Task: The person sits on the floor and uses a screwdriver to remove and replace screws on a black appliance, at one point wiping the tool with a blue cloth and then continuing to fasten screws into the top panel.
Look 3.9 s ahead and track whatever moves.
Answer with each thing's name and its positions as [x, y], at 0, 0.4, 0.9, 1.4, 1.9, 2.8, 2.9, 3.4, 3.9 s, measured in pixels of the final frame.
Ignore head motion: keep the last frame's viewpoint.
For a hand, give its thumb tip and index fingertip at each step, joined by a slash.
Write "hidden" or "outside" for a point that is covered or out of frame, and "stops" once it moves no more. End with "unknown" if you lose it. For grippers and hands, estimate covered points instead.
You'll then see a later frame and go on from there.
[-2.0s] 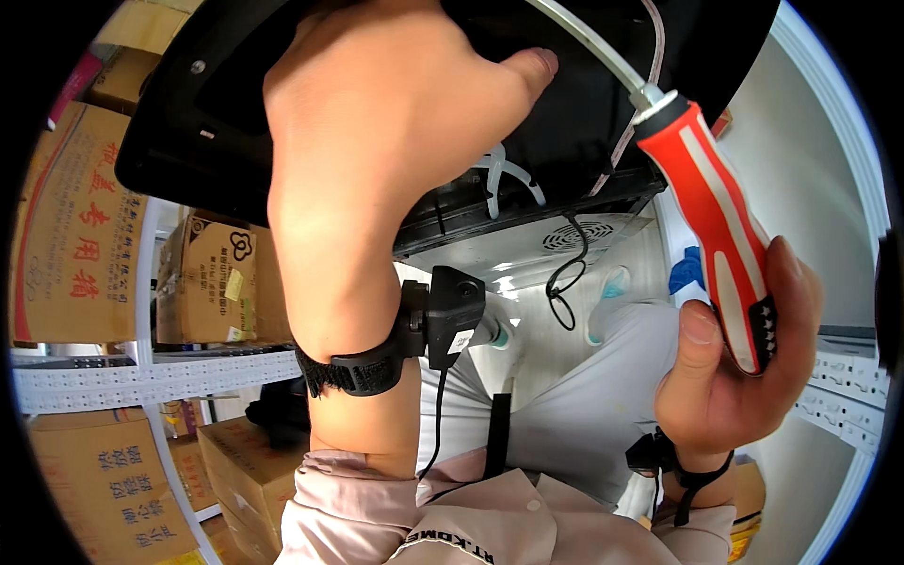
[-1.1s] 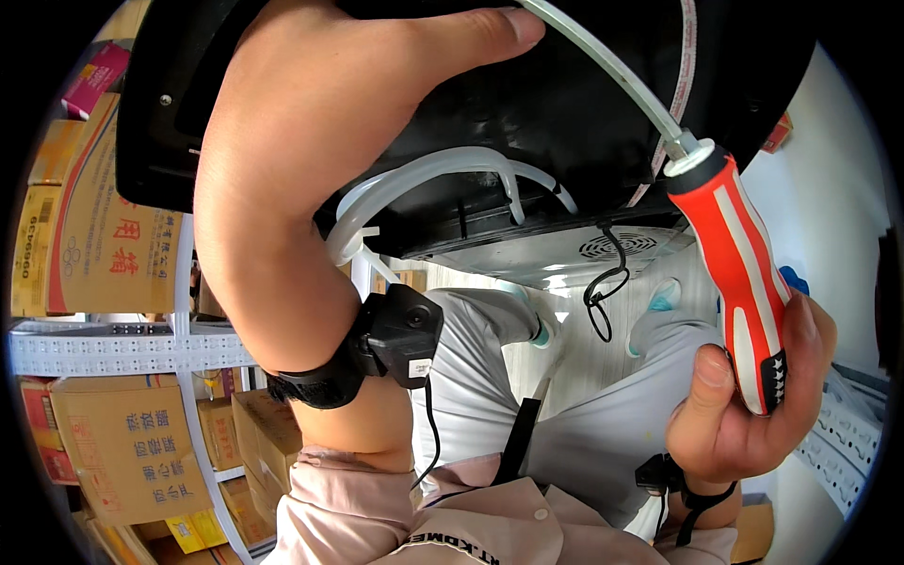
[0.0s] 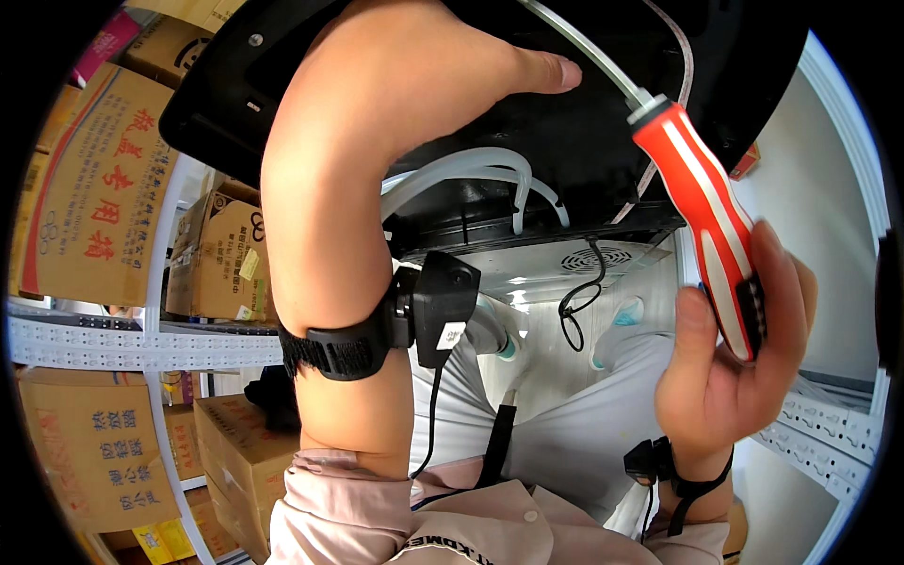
red and white flag-pattern screwdriver: [670, 138] [574, 26] outside outside outside outside outside outside outside
left hand: [596, 87]/outside [591, 82]/outside [556, 37]/outside [554, 65]/[481, 10] [542, 49]/outside [525, 73]/outside [554, 81]/outside [593, 115]/outside [607, 148]/[589, 5]
right hand: [695, 290]/[758, 217] [631, 144]/[637, 50] [630, 78]/outside [654, 72]/[669, 7] [639, 62]/[657, 0] [573, 80]/outside [608, 98]/outside [552, 45]/outside [577, 63]/[661, 69]

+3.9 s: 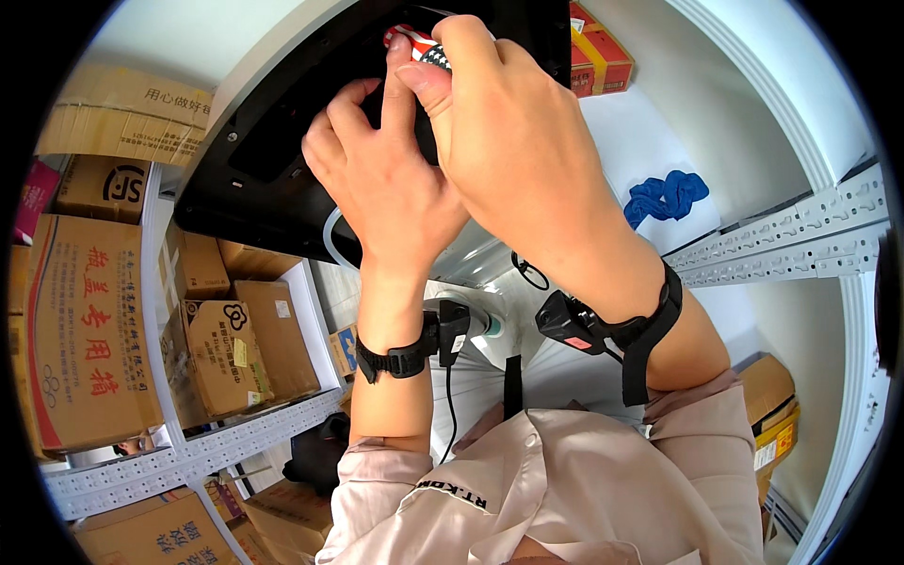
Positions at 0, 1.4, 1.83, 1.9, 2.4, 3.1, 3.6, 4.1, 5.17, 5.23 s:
red and white flag-pattern screwdriver: [405, 37] [395, 40] [407, 38] [408, 41] [406, 38] [405, 51] [765, 194] [755, 279] [713, 368] [709, 371]
left hand: [463, 123]/[411, 46] [452, 146]/[396, 68] [458, 154]/[405, 67] [460, 157]/[405, 68] [458, 164]/[410, 74] [449, 149]/[397, 68] [433, 149]/[395, 70] [740, 322]/[737, 229] [740, 383]/[723, 367] [736, 382]/[719, 369]
right hand: [414, 90]/[460, 66] [411, 99]/[439, 61] [415, 59]/[450, 34] [412, 59]/[447, 36] [420, 85]/[446, 55] [425, 93]/[454, 71] [747, 285]/[795, 234] [739, 334]/[779, 297] [868, 395]/[870, 392] [870, 389]/[873, 386]

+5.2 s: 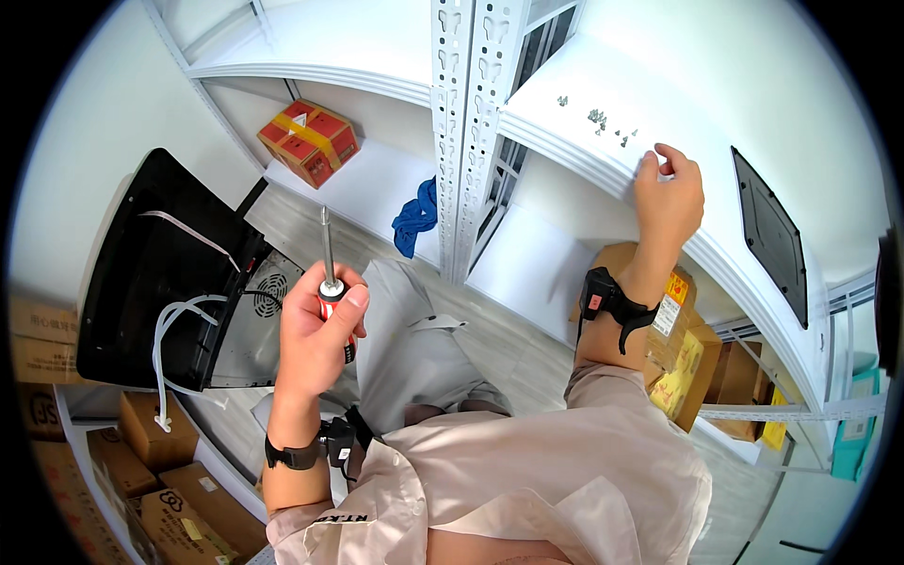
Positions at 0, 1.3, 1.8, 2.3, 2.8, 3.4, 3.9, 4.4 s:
red and white flag-pattern screwdriver: [332, 297] [281, 306] [270, 315] [264, 312] [253, 289] [270, 312] [263, 314] [247, 339]
small brass-colored screw: hidden [297, 292] hidden hidden hidden [187, 310] [187, 311] [171, 329]
left hand: [362, 286]/[359, 290] [280, 297]/[294, 284] [275, 304]/[288, 297] [270, 308]/[283, 309] [226, 294]/[239, 288] [182, 324]/[188, 304] [180, 324]/[192, 302] [168, 340]/[175, 323]
right hand: [650, 157]/[655, 153] [301, 292]/[301, 284] [279, 302]/[267, 296] [284, 299]/[282, 250] [276, 324]/[265, 267] [300, 330]/[273, 296] [294, 330]/[264, 297] [277, 360]/[255, 329]

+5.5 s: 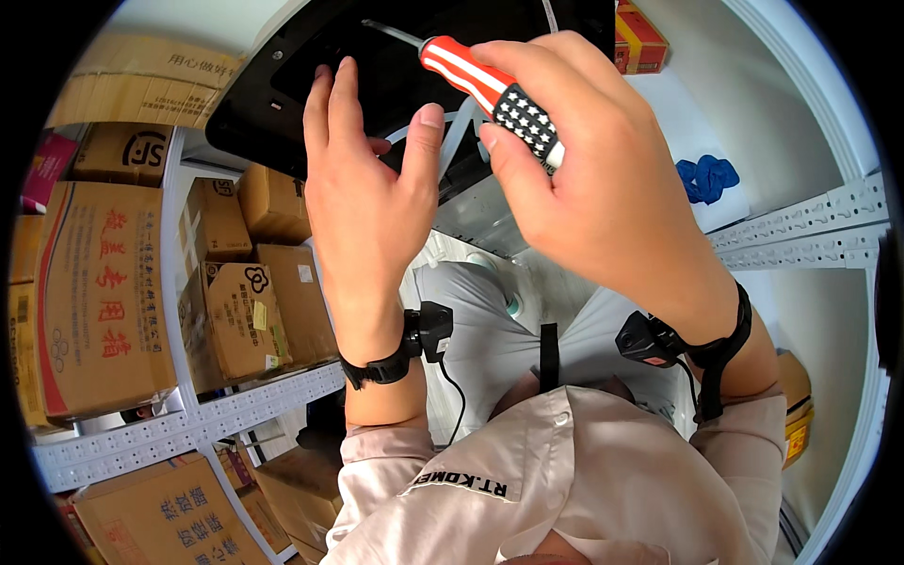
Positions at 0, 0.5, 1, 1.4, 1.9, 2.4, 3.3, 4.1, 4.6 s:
red and white flag-pattern screwdriver: [449, 59] [406, 44] [378, 37] [376, 33] [371, 34] [368, 31] [360, 29] [366, 30] [372, 27]
left hand: [433, 110]/[349, 70] [448, 144]/[372, 63] [458, 152]/[392, 78] [456, 153]/[393, 83] [459, 160]/[387, 78] [464, 156]/[403, 89] [449, 145]/[377, 69] [461, 145]/[372, 65] [460, 135]/[373, 60]
right hand: [501, 127]/[477, 54] [452, 78]/[421, 28] [433, 85]/[404, 37] [423, 85]/[400, 35] [417, 86]/[396, 35] [406, 73]/[388, 24] [377, 92]/[399, 32] [411, 67]/[439, 29] [409, 47]/[446, 34]

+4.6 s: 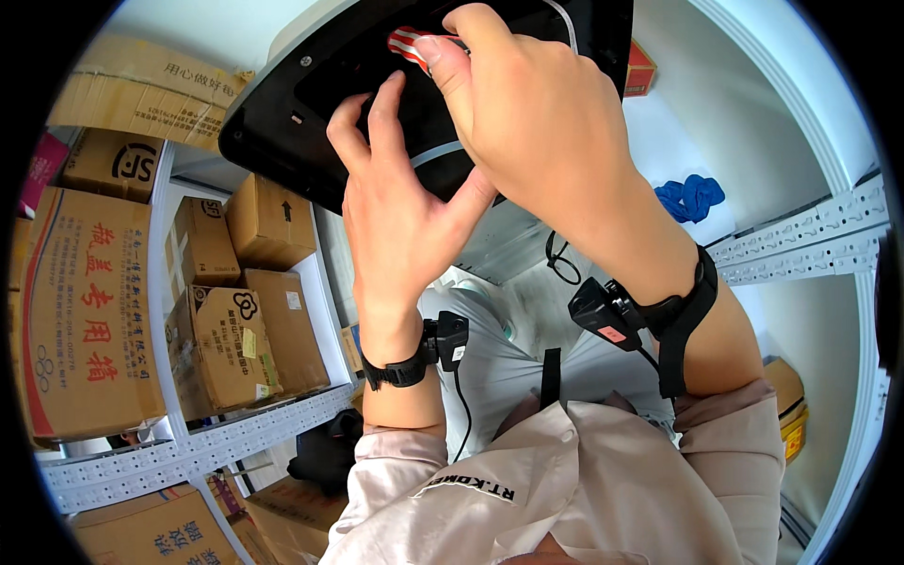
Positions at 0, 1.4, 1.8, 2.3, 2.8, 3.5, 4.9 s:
red and white flag-pattern screwdriver: [408, 44] [415, 49] [405, 44] [400, 52] [400, 50] [536, 91] [808, 323]
left hand: [485, 163]/[401, 79] [480, 152]/[398, 83] [488, 154]/[399, 76] [467, 150]/[401, 84] [466, 151]/[404, 82] [500, 151]/[399, 80] [820, 338]/[821, 304]
right hand: [446, 68]/[482, 59] [447, 94]/[463, 51] [424, 75]/[453, 61] [430, 107]/[444, 61] [410, 96]/[446, 85] [584, 173]/[592, 123] [781, 354]/[796, 323]

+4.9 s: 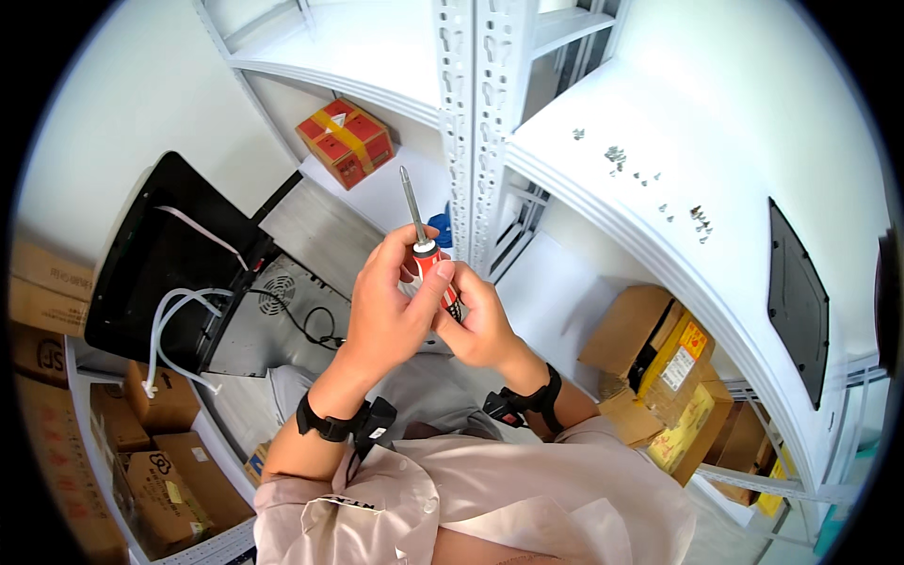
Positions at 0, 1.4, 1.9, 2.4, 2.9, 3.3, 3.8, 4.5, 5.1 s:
red and white flag-pattern screwdriver: [428, 261] [605, 283] [527, 280] [382, 299] [286, 337] [251, 331] [207, 324] [219, 309] [190, 278]
small silver screw: hidden hidden [497, 187] [284, 255] [211, 313] [185, 326] [140, 320] [156, 295] [137, 266]
left hand: [442, 262]/[429, 235] [598, 146]/[597, 146] [484, 175]/[498, 188] [269, 253]/[286, 252] [194, 319]/[204, 311] [174, 328]/[185, 319] [140, 320]/[141, 311] [111, 375]/[106, 373] [147, 337]/[134, 294]
right hand: [423, 307]/[428, 270] [579, 304]/[583, 286] [512, 307]/[514, 272] [388, 330]/[375, 295] [301, 363]/[287, 340] [271, 348]/[259, 318] [232, 349]/[221, 316] [243, 335]/[237, 302] [215, 305]/[209, 274]

